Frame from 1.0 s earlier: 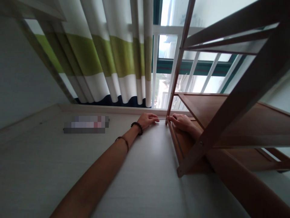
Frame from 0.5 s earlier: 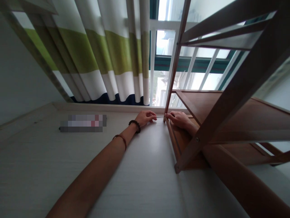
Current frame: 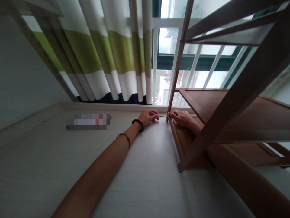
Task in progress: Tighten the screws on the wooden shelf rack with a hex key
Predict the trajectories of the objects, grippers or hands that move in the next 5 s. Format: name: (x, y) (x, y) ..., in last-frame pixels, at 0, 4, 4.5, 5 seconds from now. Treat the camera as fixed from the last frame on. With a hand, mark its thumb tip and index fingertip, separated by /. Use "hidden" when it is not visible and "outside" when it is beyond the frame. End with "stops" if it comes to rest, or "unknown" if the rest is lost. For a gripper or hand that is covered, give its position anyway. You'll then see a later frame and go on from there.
small metal hex key: (162, 116) (160, 115) (161, 114) (165, 131)
left hand: (161, 116)/(159, 116) (162, 115)/(159, 113) (160, 115)/(159, 116) (164, 131)/(160, 130)

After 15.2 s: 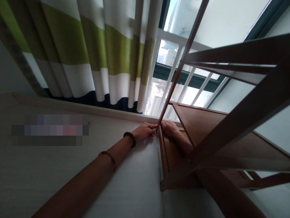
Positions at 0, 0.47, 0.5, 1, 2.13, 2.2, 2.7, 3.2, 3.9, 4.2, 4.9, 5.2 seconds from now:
small metal hex key: (155, 129) (151, 127) (151, 127) (153, 125) (154, 126) (155, 127) (152, 126) (144, 139) (158, 180) (159, 186) (162, 189) (162, 188)
left hand: (158, 131)/(162, 128) (154, 124)/(154, 125) (153, 124)/(153, 125) (153, 122)/(152, 124) (157, 125)/(157, 126) (156, 124)/(157, 126) (155, 122)/(151, 127) (151, 140)/(149, 144) (160, 186)/(158, 181) (160, 191)/(160, 187) (162, 191)/(163, 188) (165, 191)/(161, 185)

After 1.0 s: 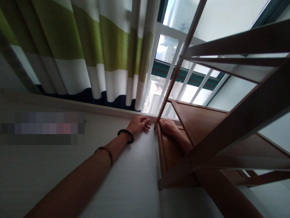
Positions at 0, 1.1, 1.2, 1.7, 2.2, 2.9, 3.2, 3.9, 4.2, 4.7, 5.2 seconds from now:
small metal hex key: (151, 124) (152, 124) (153, 125) (150, 124) (142, 137) (156, 179) (157, 185) (160, 188) (160, 187) (158, 183) (159, 183)
left hand: (151, 120)/(151, 122) (155, 123)/(156, 125) (155, 123)/(155, 125) (153, 120)/(149, 125) (149, 139)/(147, 143) (158, 185)/(156, 180) (158, 190)/(158, 185) (160, 190)/(161, 187) (163, 190)/(159, 183) (159, 181)/(144, 186) (158, 184)/(144, 191)

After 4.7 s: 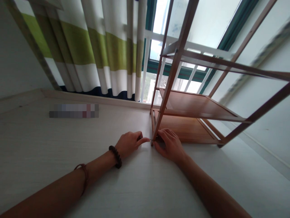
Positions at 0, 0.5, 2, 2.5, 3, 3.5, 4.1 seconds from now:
small metal hex key: (149, 140) (149, 140) (142, 136) (149, 139) (151, 142) (185, 121) hidden
wooden shelf rack: (193, 99) (193, 99) (193, 99) (193, 99) (193, 99) (193, 99) (191, 93)
left hand: (149, 138)/(140, 143) (148, 139)/(140, 145) (142, 130)/(133, 141) (148, 135)/(141, 145) (151, 144)/(146, 150) (149, 135)/(149, 130) (152, 142)/(156, 130)
right hand: (155, 143)/(154, 134) (155, 142)/(154, 135) (155, 143)/(155, 134) (154, 146)/(154, 142) (153, 146)/(152, 145) (183, 126)/(181, 125) (249, 129)/(243, 131)

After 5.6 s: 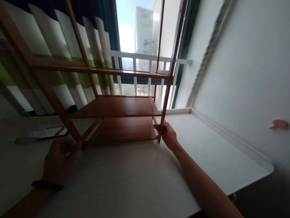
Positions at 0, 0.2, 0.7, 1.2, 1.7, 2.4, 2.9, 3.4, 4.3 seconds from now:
small metal hex key: (165, 124) (163, 123) (166, 127) (165, 127) (162, 135) (163, 135) (161, 137) stops
left hand: (83, 143)/(75, 143) (104, 150)/(102, 151) (158, 140)/(159, 130) (160, 139)/(160, 129) (157, 142)/(158, 130) (159, 141)/(158, 131) stops
right hand: (165, 121)/(164, 126) (164, 121)/(161, 127) (166, 127)/(164, 127) (165, 129)/(164, 126) (164, 134)/(164, 134) (166, 136)/(167, 137) (166, 139)/(165, 138) (165, 137)/(164, 137) (166, 138)/(162, 137)

